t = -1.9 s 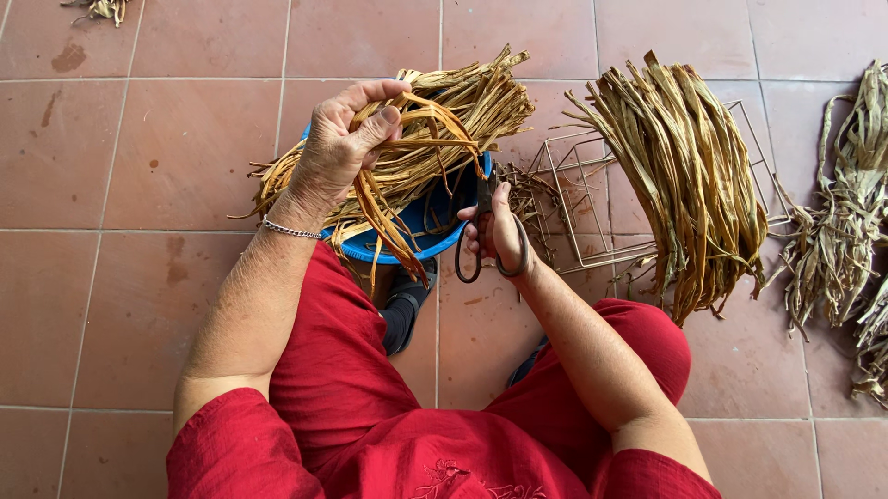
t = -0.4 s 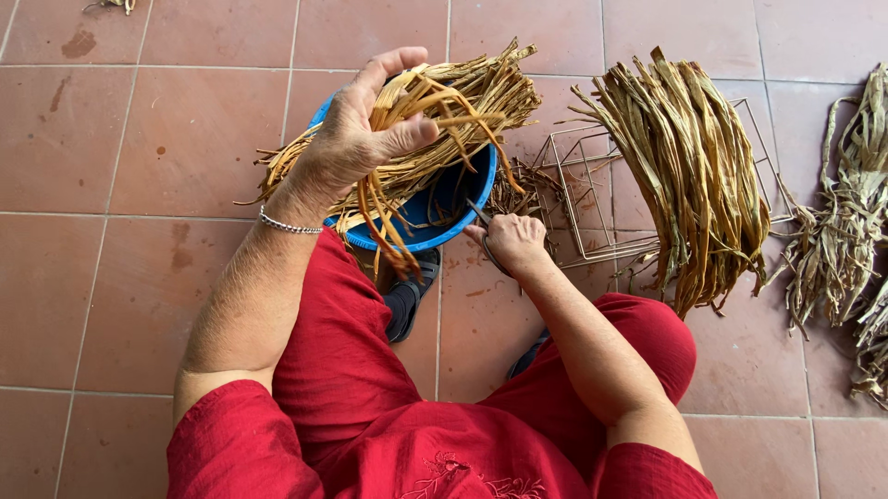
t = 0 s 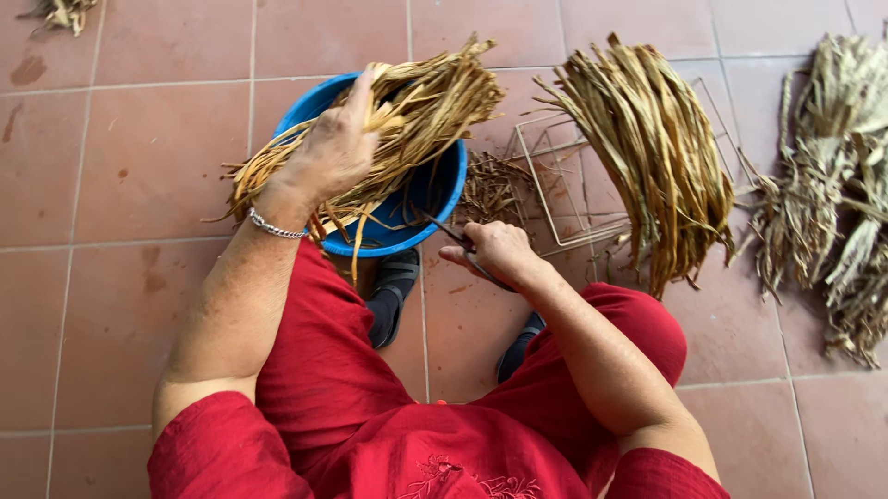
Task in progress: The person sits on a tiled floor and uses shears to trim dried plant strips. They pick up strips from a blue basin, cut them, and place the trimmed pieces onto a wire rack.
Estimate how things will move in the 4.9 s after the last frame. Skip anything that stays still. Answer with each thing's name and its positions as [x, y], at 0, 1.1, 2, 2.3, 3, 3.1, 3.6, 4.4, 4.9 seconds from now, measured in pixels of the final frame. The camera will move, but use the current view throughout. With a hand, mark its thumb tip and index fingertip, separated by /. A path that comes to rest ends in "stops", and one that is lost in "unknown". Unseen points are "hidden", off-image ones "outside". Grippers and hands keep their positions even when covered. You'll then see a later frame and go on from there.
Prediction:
black metal shears: [466, 247] [482, 302] [484, 312] [482, 310] [523, 313] [527, 311] [513, 282] [510, 256] [492, 176]
bunch of dried plant strips: [358, 122] outside [646, 161] [650, 185] [657, 170] [655, 160] hidden hidden hidden
bunch of dried plant strips: hidden hidden hidden hidden hidden hidden [436, 122] [410, 108] [365, 75]
left hand: [370, 134]/[368, 64] [748, 9]/outside [656, 175]/[666, 170] [623, 195]/[673, 197] [661, 224]/[693, 229] [656, 222]/[703, 224] [474, 125]/[476, 121] [424, 103]/[417, 97] [383, 72]/[386, 69]
right hand: [444, 255]/[475, 250] [470, 319]/[499, 304] [467, 336]/[482, 331] [464, 334]/[480, 327] [477, 312]/[477, 286] [484, 315]/[484, 291] [518, 288]/[518, 279] [504, 271]/[516, 251] [479, 158]/[473, 175]

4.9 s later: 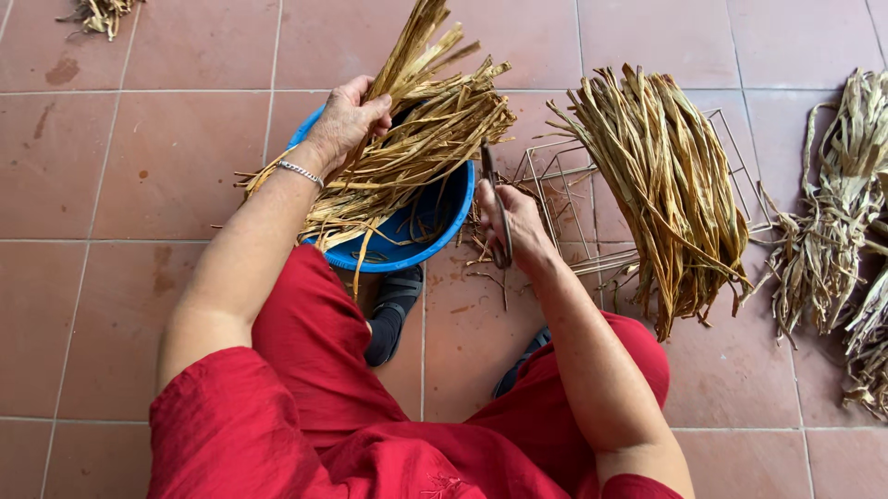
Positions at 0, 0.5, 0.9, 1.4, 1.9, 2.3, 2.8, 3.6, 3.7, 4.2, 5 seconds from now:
black metal shears: [495, 205] [470, 185] [467, 174] [469, 176] [467, 176] [463, 177] [466, 175] [530, 149] [534, 150] [489, 202] [501, 301]
bunch of dried plant strips: [377, 100] [409, 148] [417, 152] [419, 151] [419, 153] [414, 154] [413, 164] [451, 142] [445, 144] [412, 223] [404, 131]
left hand: [394, 98]/[398, 95] [414, 162]/[422, 150] [426, 175]/[418, 151] [420, 161]/[414, 150] [417, 146]/[414, 146] [413, 133]/[411, 135] [414, 128]/[418, 109] [387, 187]/[375, 128] [386, 176]/[373, 141] [373, 189]/[417, 193] [427, 143]/[433, 139]
right hand: [482, 187]/[477, 202] [455, 155]/[458, 147] [441, 146]/[447, 144] [442, 149]/[455, 142] [440, 147]/[448, 141] [435, 147]/[441, 144] [429, 141]/[442, 136] [526, 95]/[541, 96] [529, 98]/[547, 96] [462, 232]/[462, 205] [477, 304]/[470, 273]

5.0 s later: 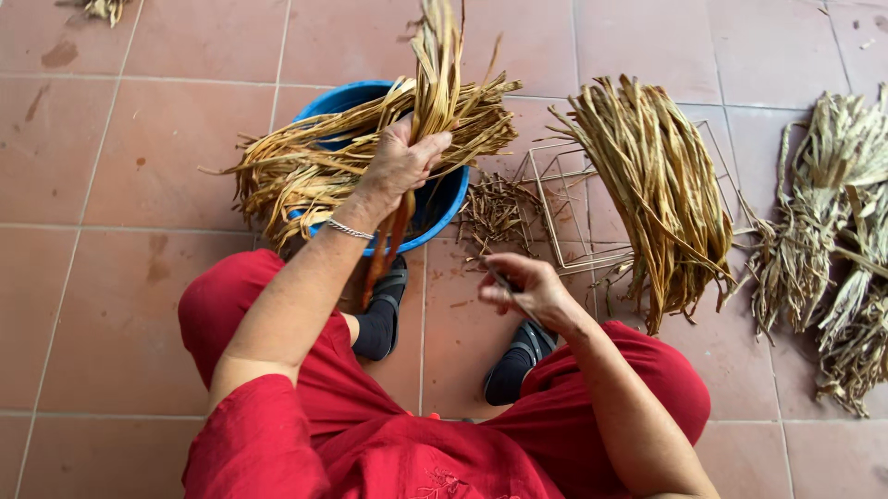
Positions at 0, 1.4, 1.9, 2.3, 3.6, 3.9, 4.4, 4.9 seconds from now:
black metal shears: [511, 291] [542, 215] [538, 209] [543, 208] [512, 209] [510, 216] [499, 220] [500, 214]
bunch of dried plant strips: [427, 125] [437, 127] [453, 129] [449, 133] [441, 128] [437, 121] [430, 115] [437, 125]
left hand: [448, 137]/[454, 133] [463, 129]/[464, 144] [465, 120]/[477, 154] [463, 126]/[471, 160] [448, 120]/[464, 157] [437, 109]/[453, 144] [431, 101]/[449, 138] [447, 122]/[463, 155]
right hand: [488, 293]/[480, 264] [554, 201]/[518, 208] [546, 192]/[512, 196] [555, 193]/[520, 204] [554, 185]/[488, 194] [545, 185]/[495, 207] [525, 191]/[479, 213] [533, 188]/[476, 201]

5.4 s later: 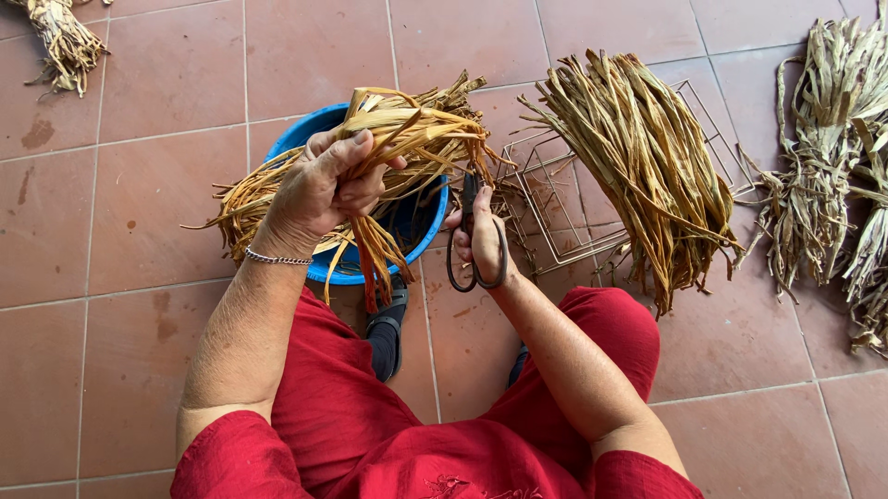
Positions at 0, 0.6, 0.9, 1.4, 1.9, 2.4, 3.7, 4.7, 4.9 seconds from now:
black metal shears: [470, 225] [472, 222] [465, 224] [461, 231] [518, 202] [497, 209] [499, 207] [511, 210] [489, 214]
bunch of dried plant strips: [364, 144] [359, 148] [353, 142] [364, 143] [344, 137] [342, 137] [325, 137] [268, 120] [273, 120]
left hand: [364, 135]/[394, 163] [357, 138]/[387, 167] [352, 134]/[386, 159] [366, 135]/[387, 161] [357, 134]/[364, 140] [351, 138]/[358, 139] [336, 141]/[344, 144] [266, 124]/[276, 137] [268, 119]/[279, 135]
right hand: [493, 187]/[454, 223] [500, 185]/[453, 218] [484, 191]/[450, 230] [474, 196]/[446, 237] [521, 191]/[493, 204] [510, 196]/[474, 207] [510, 189]/[475, 207] [530, 182]/[489, 214] [500, 189]/[464, 214]

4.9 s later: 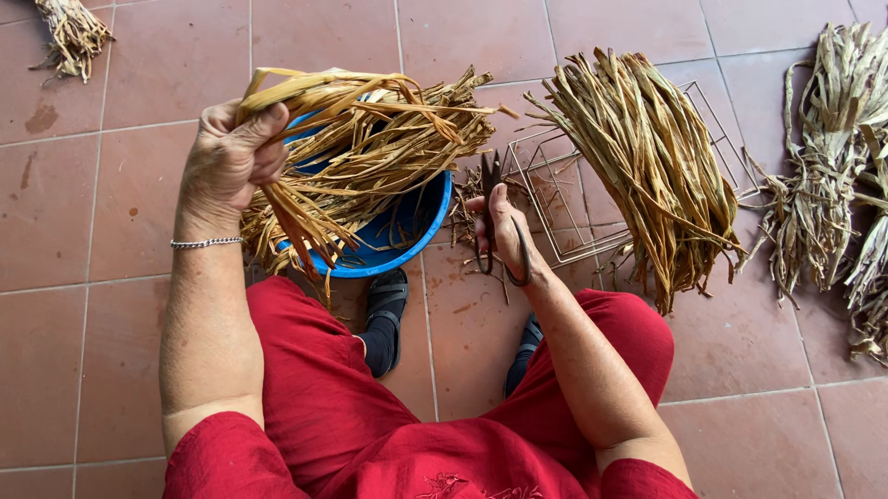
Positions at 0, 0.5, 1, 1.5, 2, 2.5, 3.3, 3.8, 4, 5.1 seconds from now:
black metal shears: [493, 211] [474, 205] [493, 194] [492, 205] [481, 205] [485, 204] [536, 252] [527, 343] [544, 361] [573, 362]
bunch of dried plant strips: [277, 108] [307, 129] [297, 132] [279, 118] [291, 130] [272, 113] [399, 150] [666, 107] [632, 171] [598, 172]
left hand: [273, 107]/[283, 123] [307, 130]/[318, 139] [290, 135]/[301, 139] [273, 119]/[280, 141] [284, 134]/[296, 140] [263, 109]/[281, 121] [416, 109]/[424, 116] [696, 124]/[738, 115] [667, 186]/[666, 182] [607, 170]/[618, 164]
right hand: [505, 185]/[467, 209] [502, 174]/[446, 191] [512, 176]/[467, 191] [504, 177]/[467, 203] [506, 174]/[454, 201] [491, 179]/[463, 208] [532, 228]/[509, 239] [509, 340]/[537, 340] [526, 364]/[554, 366] [556, 369]/[582, 368]

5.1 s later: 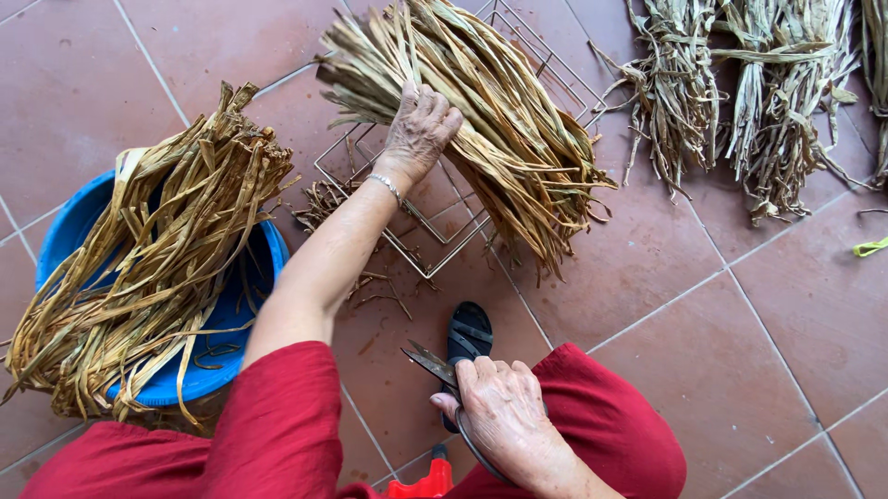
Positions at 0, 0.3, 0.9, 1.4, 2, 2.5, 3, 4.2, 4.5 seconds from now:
black metal shears: [455, 384] [455, 385] [473, 379] [469, 385] [477, 380] [460, 373] [423, 361] [314, 216] [294, 222]
bunch of dried plant strips: [433, 132] [406, 169] [415, 179] [415, 179] [415, 179] [426, 174] [409, 174] stops
single dried plant strip: hidden hidden hidden hidden hidden hidden hidden [286, 242] [277, 259]
left hand: [444, 123]/[452, 112] [408, 166]/[430, 144] [439, 145]/[453, 139] [507, 125]/[519, 92] [497, 112]/[498, 93] [443, 184]/[442, 166] [284, 179]/[263, 167] [273, 261]/[299, 245] [269, 264]/[287, 251]
right hand: [438, 401]/[466, 385] [438, 402]/[464, 380] [461, 410]/[480, 373] [457, 420]/[480, 372] [463, 415]/[479, 358] [447, 409]/[460, 357] [414, 397]/[420, 341] [285, 251]/[297, 196] [270, 258]/[278, 207]

